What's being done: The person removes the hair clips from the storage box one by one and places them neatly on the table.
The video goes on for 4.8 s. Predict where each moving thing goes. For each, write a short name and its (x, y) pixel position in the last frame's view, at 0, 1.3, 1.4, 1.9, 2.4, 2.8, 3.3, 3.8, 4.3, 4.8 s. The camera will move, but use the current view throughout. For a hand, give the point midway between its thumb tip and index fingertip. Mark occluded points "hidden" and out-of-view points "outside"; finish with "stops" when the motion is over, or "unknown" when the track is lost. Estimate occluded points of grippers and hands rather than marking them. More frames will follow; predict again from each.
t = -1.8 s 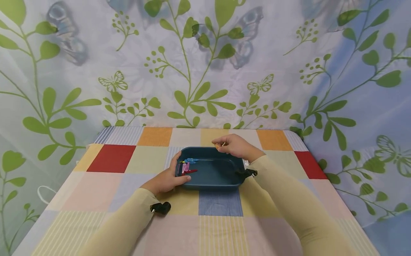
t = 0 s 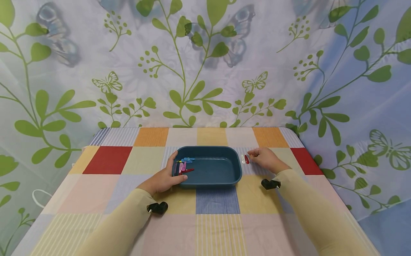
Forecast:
right hand: (253, 157) (253, 160) (253, 160) (253, 160) (253, 160) (253, 160) (253, 160) (253, 161) (253, 159) (253, 149)

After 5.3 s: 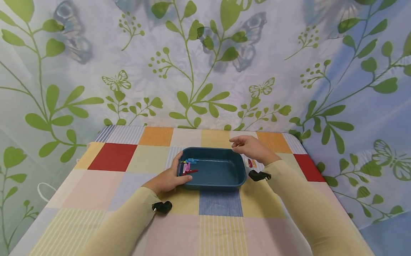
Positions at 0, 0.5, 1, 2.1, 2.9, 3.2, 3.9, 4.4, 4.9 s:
right hand: (234, 146) (215, 149) (206, 153) (195, 165) (192, 167) stops

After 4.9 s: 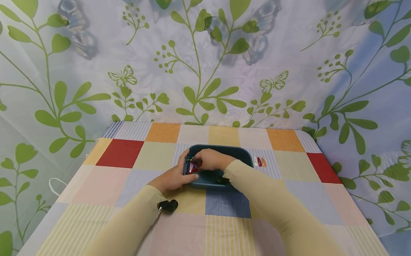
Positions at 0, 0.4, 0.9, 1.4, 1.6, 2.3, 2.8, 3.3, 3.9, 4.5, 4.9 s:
pink hair clip: (195, 164) (196, 164) (196, 163) (202, 155) (207, 150) (240, 142) (264, 149) (271, 157) (270, 161) stops
right hand: (198, 167) (197, 167) (197, 165) (202, 155) (207, 151) (240, 140) (265, 147) (272, 156) (272, 161) stops

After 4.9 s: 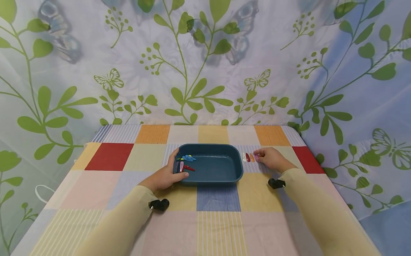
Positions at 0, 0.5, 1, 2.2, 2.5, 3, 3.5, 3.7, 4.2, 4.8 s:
right hand: (258, 157) (259, 157) (259, 157) (259, 158) (259, 158) (259, 158) (258, 150) (248, 144) (214, 149) (195, 161)

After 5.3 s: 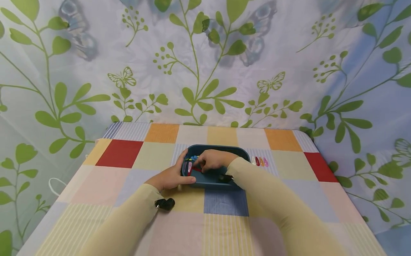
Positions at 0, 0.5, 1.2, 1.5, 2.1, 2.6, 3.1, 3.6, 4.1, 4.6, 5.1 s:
red hair clip: (197, 169) (197, 169) (197, 169) (197, 169) (195, 171) (195, 171) (195, 171) (196, 168) (204, 159) (216, 150) (234, 144)
right hand: (200, 170) (200, 172) (198, 171) (196, 169) (199, 170) (199, 172) (200, 174) (200, 171) (207, 159) (217, 148) (236, 144)

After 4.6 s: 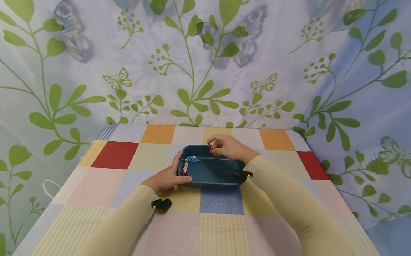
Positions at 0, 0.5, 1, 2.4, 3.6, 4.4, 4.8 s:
red hair clip: (211, 149) (229, 144) (256, 147) (265, 160) stops
right hand: (212, 148) (231, 144) (258, 146) (267, 160) stops

